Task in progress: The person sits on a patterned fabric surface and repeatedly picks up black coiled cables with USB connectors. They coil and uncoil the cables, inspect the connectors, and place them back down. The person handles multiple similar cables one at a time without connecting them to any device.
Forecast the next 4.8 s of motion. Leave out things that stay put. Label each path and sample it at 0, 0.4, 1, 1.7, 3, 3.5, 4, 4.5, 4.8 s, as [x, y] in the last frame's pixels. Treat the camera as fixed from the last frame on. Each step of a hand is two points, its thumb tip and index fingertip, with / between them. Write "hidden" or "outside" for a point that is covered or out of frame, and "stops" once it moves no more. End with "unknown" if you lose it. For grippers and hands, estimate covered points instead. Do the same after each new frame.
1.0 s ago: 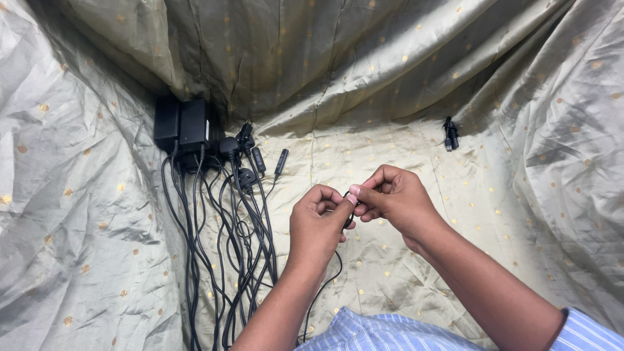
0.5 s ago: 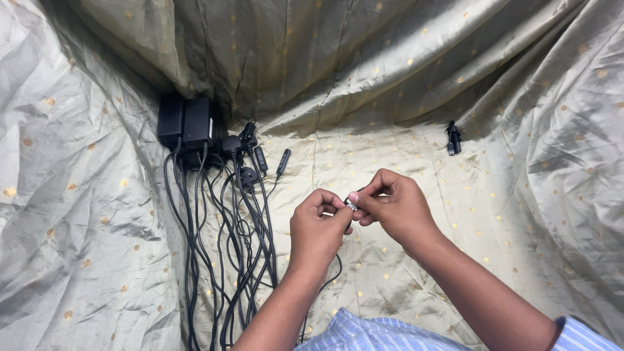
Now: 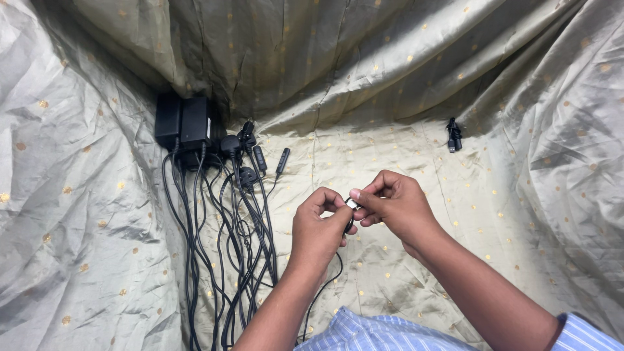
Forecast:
black coiled USB cable: [350, 216] [349, 217] [348, 217] [342, 219] [341, 211] [331, 223] [342, 164] [347, 171] [347, 187]
left hand: [350, 207]/[345, 208] [352, 206]/[343, 207] [348, 208]/[343, 205] [344, 210]/[338, 210] [338, 199]/[334, 197] [332, 204]/[330, 204] [345, 142]/[342, 140] [357, 148]/[356, 140] [357, 167]/[354, 160]
right hand: [355, 193]/[366, 197] [353, 205]/[359, 206] [350, 205]/[354, 208] [346, 209]/[349, 208] [346, 210]/[351, 198] [345, 217]/[342, 202] [370, 151]/[367, 133] [376, 161]/[372, 143] [377, 181]/[372, 168]

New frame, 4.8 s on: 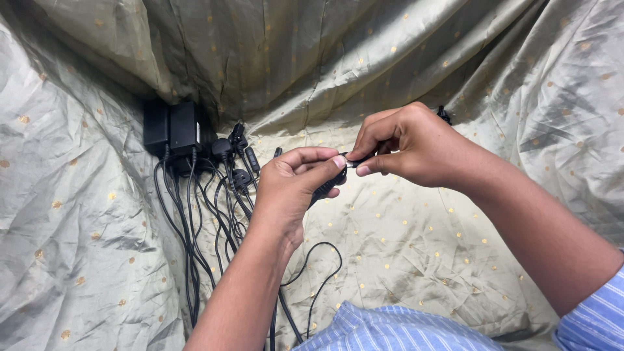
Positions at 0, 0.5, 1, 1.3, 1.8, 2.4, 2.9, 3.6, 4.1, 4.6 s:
black coiled USB cable: [331, 182] [320, 200] [320, 210] [326, 212] [329, 214] [322, 220] [320, 217] [336, 213] [345, 223] [347, 216]
left hand: [339, 162]/[336, 156] [322, 182]/[325, 182] [321, 193]/[327, 192] [327, 194]/[330, 193] [331, 191]/[339, 194] [323, 197]/[329, 197] [319, 199]/[321, 193] [332, 197]/[332, 197] [337, 200]/[340, 200] [340, 192]/[335, 195]
right hand: [360, 174]/[353, 162] [346, 191]/[340, 180] [342, 195]/[336, 183] [341, 204]/[337, 195] [343, 198]/[355, 192] [336, 205]/[346, 198] [326, 215]/[333, 198] [344, 205]/[344, 192] [354, 201]/[350, 194] [347, 193]/[343, 181]

